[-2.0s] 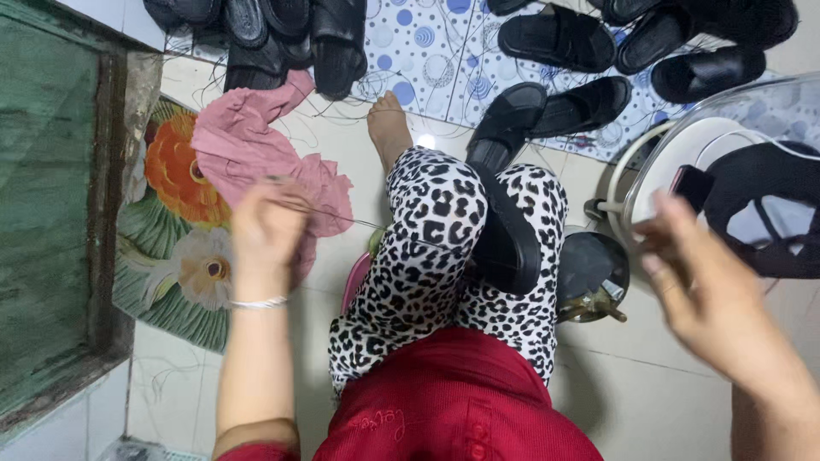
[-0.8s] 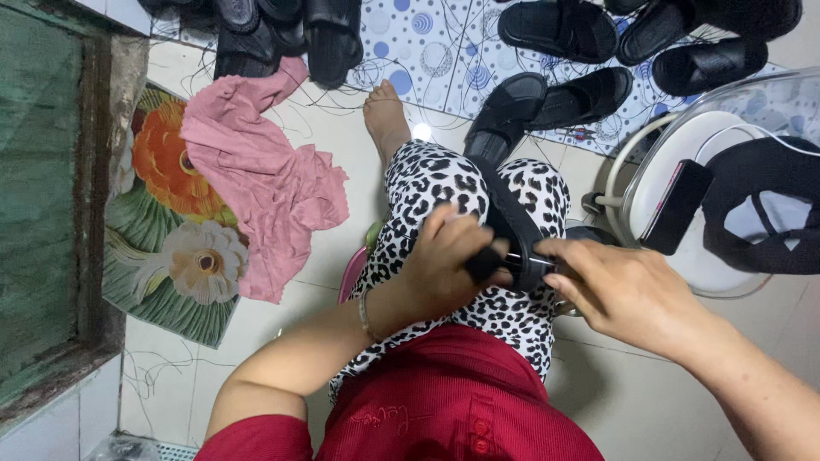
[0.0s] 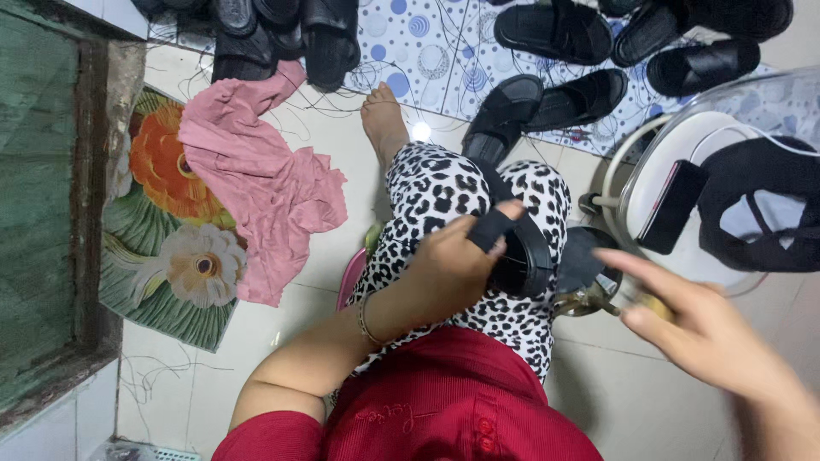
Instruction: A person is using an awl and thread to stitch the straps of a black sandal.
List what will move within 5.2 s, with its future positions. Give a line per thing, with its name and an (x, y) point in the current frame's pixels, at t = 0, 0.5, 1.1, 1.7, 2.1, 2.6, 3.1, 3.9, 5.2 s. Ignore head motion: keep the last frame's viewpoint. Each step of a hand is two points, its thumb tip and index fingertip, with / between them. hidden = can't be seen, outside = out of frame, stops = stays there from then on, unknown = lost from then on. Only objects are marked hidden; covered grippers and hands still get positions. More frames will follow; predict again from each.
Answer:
wooden-handled awl: (653, 306) (584, 297) (600, 315) (596, 293) (593, 279) (590, 262) (583, 282) (574, 310) (545, 296)
black stitching thread: hidden (514, 270) (529, 283) (491, 264) (465, 261) (433, 257) (402, 253) hidden hidden
left hand: (499, 250)/(508, 236) (499, 266)/(517, 255) (485, 276)/(503, 275) (449, 297)/(430, 299) (362, 166)/(360, 194) (401, 192)/(409, 197) (296, 221)/(327, 224) (500, 328)/(493, 252) (498, 334)/(500, 332)
right hand: (628, 314)/(607, 265) (546, 297)/(528, 295) (561, 320)/(556, 323) outside (572, 297)/(558, 294) (612, 197)/(589, 235) (543, 253)/(543, 224) (560, 343)/(540, 294) (546, 314)/(538, 286)

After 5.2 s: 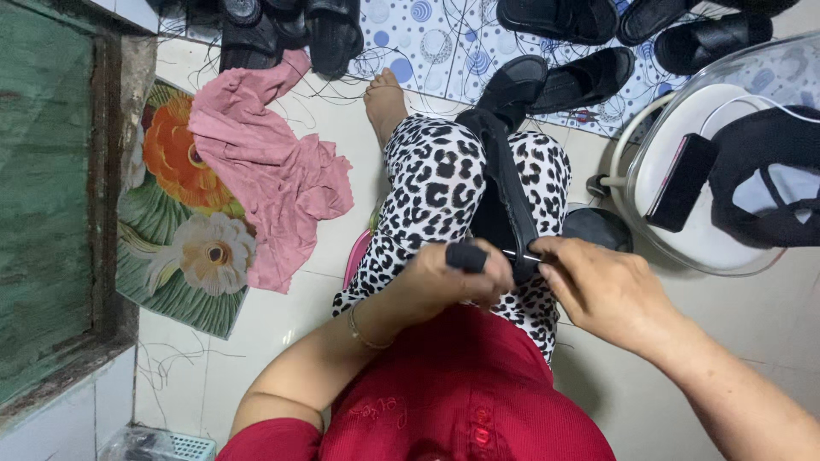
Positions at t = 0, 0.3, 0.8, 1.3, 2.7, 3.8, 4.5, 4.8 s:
wooden-handled awl: (545, 261) (579, 274) (659, 302) (564, 295) hidden (619, 266) (572, 288) (556, 278)
left hand: (496, 294)/(498, 292) (507, 265)/(503, 273) (477, 247)/(489, 224) (483, 274)/(491, 248) (442, 224)/(425, 229) (495, 313)/(486, 233) (510, 300)/(508, 226) (513, 294)/(510, 221)
right hand: (546, 278)/(538, 252) (609, 309)/(577, 267) (614, 315)/(595, 321) (526, 295)/(511, 280) (563, 241)/(547, 263) (605, 275)/(625, 215) (566, 317)/(534, 280) (576, 309)/(525, 269)

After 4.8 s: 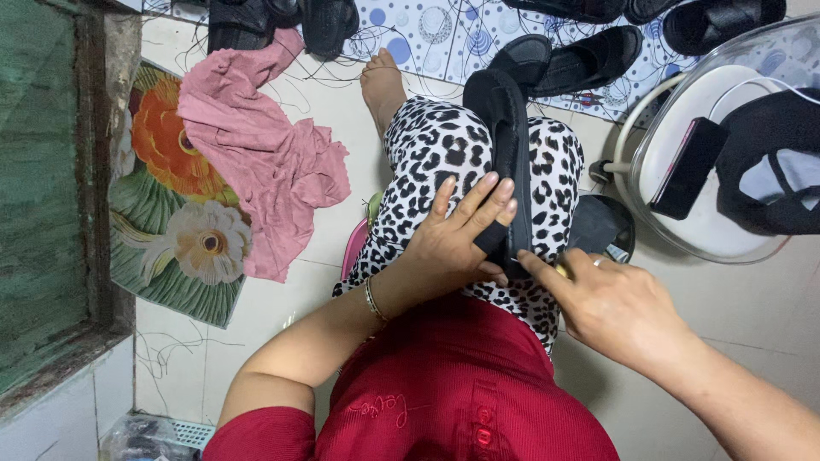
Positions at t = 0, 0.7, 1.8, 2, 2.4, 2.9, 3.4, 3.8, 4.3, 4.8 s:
black sandal: (505, 173) (502, 207) stops
wooden-handled awl: (561, 270) (574, 282) stops
left hand: (517, 287)/(514, 211) (507, 345)/(473, 349) (490, 316)/(466, 318) (488, 308)/(502, 315) (511, 381)/(476, 269) (481, 236)/(507, 214) (478, 238)/(496, 211) (495, 248)/(504, 221) (508, 300)/(506, 272) (490, 288)/(477, 274)
right hand: (581, 302)/(529, 261) (429, 345)/(418, 342) (405, 371)/(426, 373) (412, 366)/(419, 362) (516, 314)/(489, 257) (441, 345)/(492, 245) (455, 294)/(436, 262) (460, 270)/(444, 229) (441, 285)/(442, 243) (442, 281)/(422, 263)

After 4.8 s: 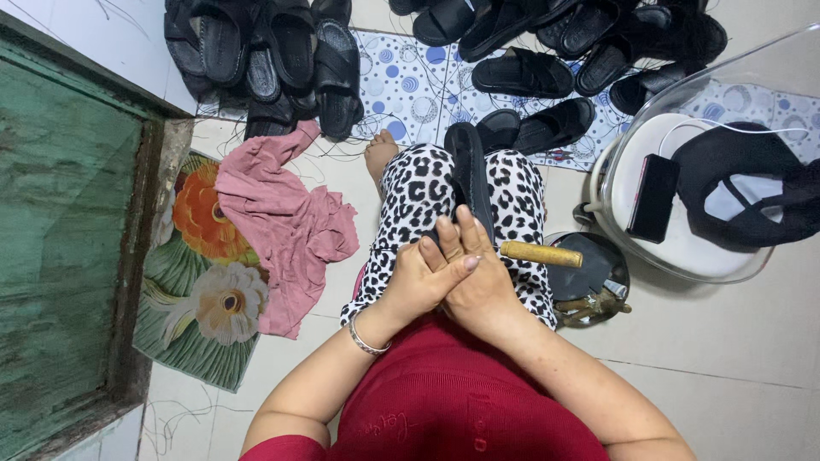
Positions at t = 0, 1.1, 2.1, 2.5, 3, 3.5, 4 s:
wooden-handled awl: (539, 254) (539, 254) (539, 254) (539, 254) (539, 254) (507, 248) (509, 252)
left hand: (472, 268)/(461, 260) (497, 359)/(481, 250) (488, 296)/(502, 261) (486, 294)/(502, 257) (505, 277)/(517, 250) (476, 267)/(463, 271) (484, 278)/(476, 285)
right hand: (435, 275)/(414, 250) (484, 304)/(473, 226) (459, 273)/(461, 241) (463, 268)/(462, 234) (454, 274)/(459, 249) (501, 258)/(503, 248) (509, 261)/(511, 247)

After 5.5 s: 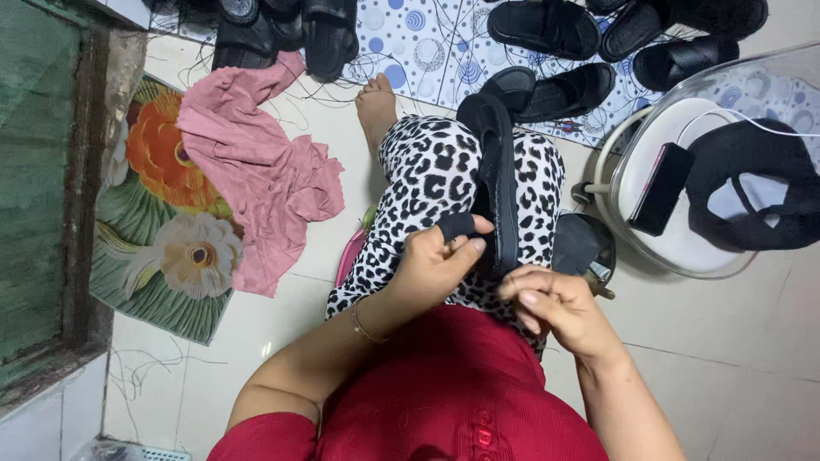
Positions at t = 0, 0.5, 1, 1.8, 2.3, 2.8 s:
black stitching thread: hidden (487, 260) (457, 271) hidden hidden hidden
left hand: (480, 251)/(488, 232) (483, 260)/(495, 244) (453, 284)/(449, 283) (471, 217)/(467, 205) (303, 197)/(285, 201) (505, 283)/(486, 220)
right hand: (527, 298)/(510, 299) (487, 277)/(486, 273) (701, 224)/(708, 219) (583, 228)/(561, 248) (554, 298)/(531, 254) (561, 289)/(524, 258)

